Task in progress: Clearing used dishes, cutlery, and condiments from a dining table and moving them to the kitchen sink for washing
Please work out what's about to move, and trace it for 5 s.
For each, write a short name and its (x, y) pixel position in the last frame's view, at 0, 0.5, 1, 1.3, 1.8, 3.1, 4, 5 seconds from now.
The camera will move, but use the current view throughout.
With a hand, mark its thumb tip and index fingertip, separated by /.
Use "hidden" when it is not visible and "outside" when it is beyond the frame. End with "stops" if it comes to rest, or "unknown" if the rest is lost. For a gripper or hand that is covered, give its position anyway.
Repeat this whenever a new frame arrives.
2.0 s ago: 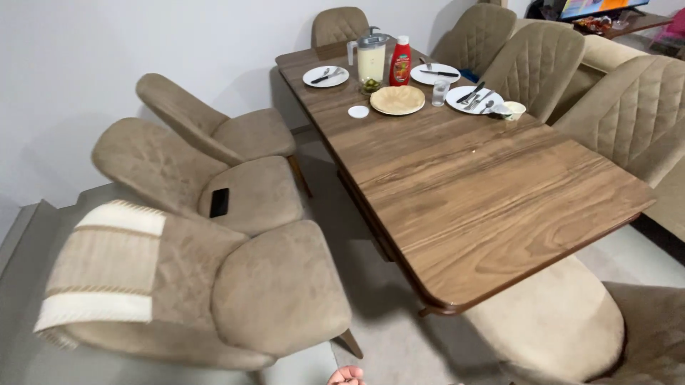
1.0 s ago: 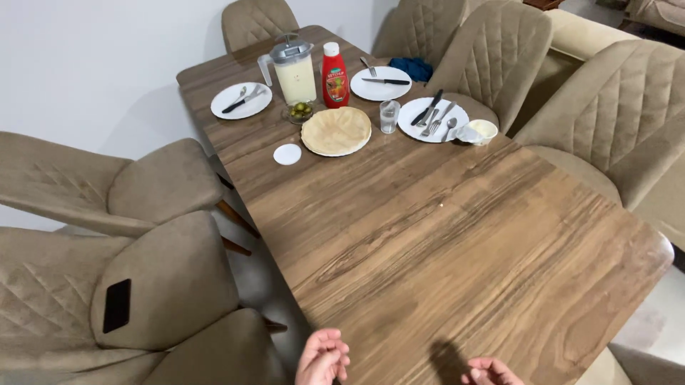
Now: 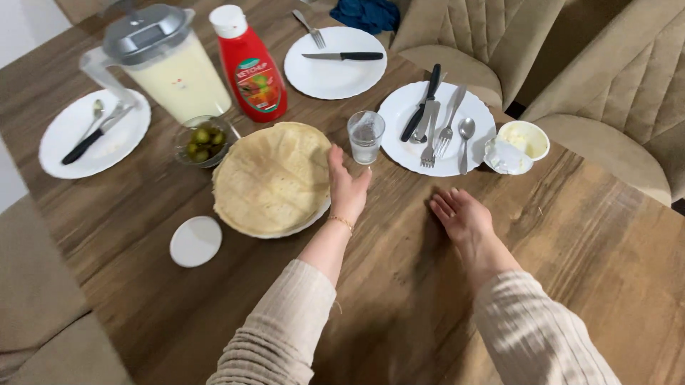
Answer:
white plate with used cutlery: (436, 128) (431, 130) (426, 172) (424, 209) (429, 259) outside hidden hidden
small clear drinking glass: (365, 137) (362, 134) (371, 150) (386, 179) (389, 224) outside hidden hidden
left hand: (369, 173)/(333, 147) (377, 149)/(341, 124) (386, 166)/(353, 138) (398, 196)/(370, 165) (375, 242)/(352, 209) outside unknown
right hand: (455, 191)/(456, 192) (443, 170)/(458, 177) (440, 214)/(451, 213) (444, 253)/(453, 249) (458, 308)/(468, 298) outside outside unknown

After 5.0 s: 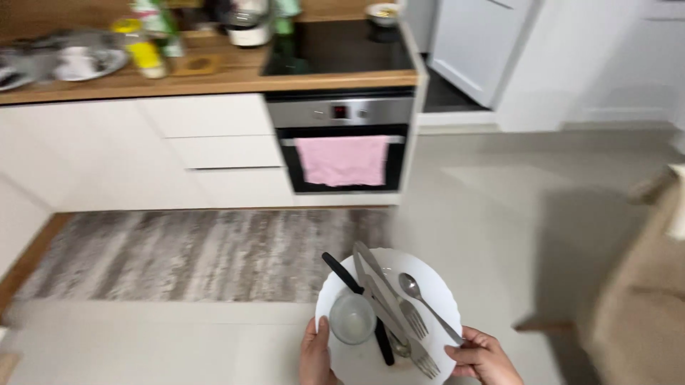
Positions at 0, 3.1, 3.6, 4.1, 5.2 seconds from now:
white plate with used cutlery: (390, 319) hidden hidden (18, 118) (29, 96)
small clear drinking glass: (353, 319) hidden hidden outside (20, 94)
clear drinking glass: hidden (21, 54) (41, 55) stops
right hand: (445, 353)/(438, 334) outside/(9, 34) (24, 55)/(33, 40) (24, 86)/(57, 70) (45, 87)/(53, 69)

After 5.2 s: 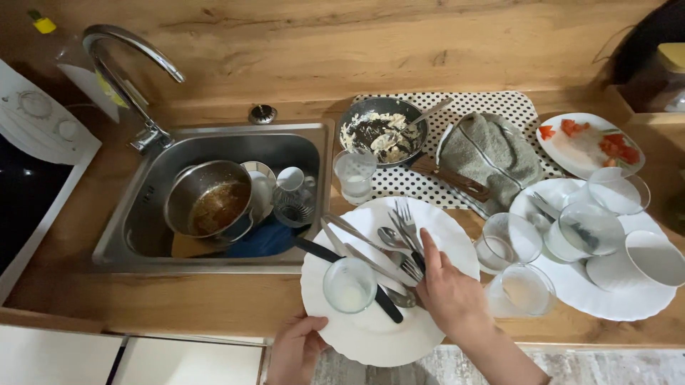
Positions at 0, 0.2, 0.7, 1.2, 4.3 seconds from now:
white plate with used cutlery: (375, 293) (381, 290) (393, 277) (391, 273) hidden
small clear drinking glass: (350, 286) (361, 280) (367, 270) (367, 267) hidden
bunch of black-handled knives and forks: (410, 242) (411, 240) (418, 226) (418, 227) hidden
left hand: (324, 320)/(327, 301) (333, 317)/(334, 297) (344, 305)/(335, 280) (333, 308)/(317, 278) unknown
right hand: (423, 283)/(427, 233) (428, 282)/(427, 235) (421, 270)/(427, 223) (416, 270)/(434, 227) unknown

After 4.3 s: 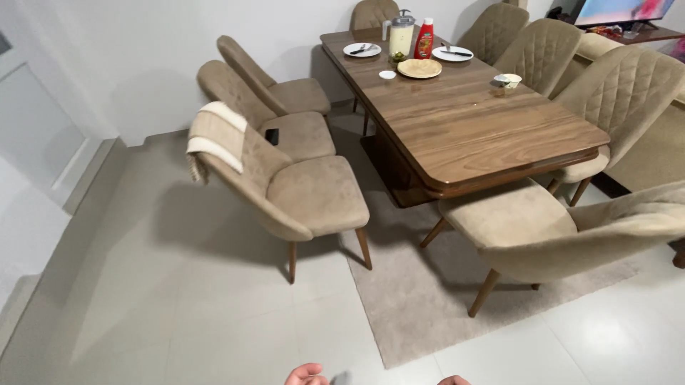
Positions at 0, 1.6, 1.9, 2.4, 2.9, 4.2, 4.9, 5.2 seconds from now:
round white tub lid with green logo: (386, 74) (386, 74) (386, 74) (386, 74) (383, 84) (382, 74) (388, 65) (403, 67)
small cream cheese tub with foil seal: (508, 81) (508, 81) (508, 81) (508, 81) (508, 81) (510, 82) (456, 89) (456, 84)

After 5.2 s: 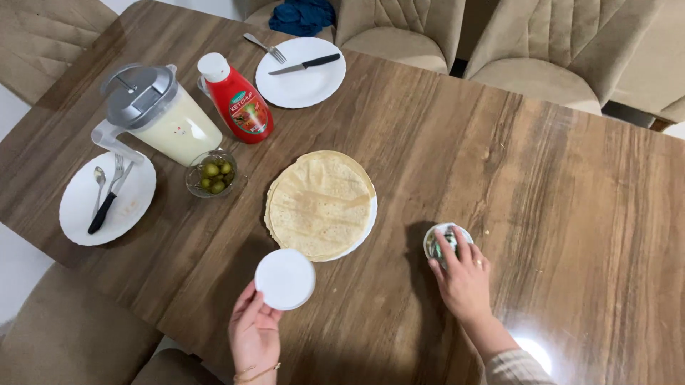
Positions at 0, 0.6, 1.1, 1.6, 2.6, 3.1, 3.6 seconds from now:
white plate of tortillas: (321, 205) (321, 205) (321, 205) (321, 205) (321, 205) (323, 209) (342, 242)
round white tub lid with green logo: (285, 279) (450, 238) (443, 249) (417, 263) (324, 292) (269, 329) (274, 375)
small cream cheese tub with foil seal: (447, 245) (455, 256) (447, 252) (421, 262) (323, 291) (275, 321) (282, 367)
left hand: (260, 298)/(253, 284) (437, 254)/(443, 249) (427, 263)/(434, 252) (397, 258)/(398, 245) (301, 264)/(317, 274) (236, 312)/(263, 306) (238, 349)/(270, 336)
right hand: (431, 263)/(438, 235) (480, 242)/(472, 229) (454, 256)/(463, 243) (433, 268)/(432, 247) (365, 234)/(371, 228) (361, 245)/(359, 228) (389, 288)/(383, 263)

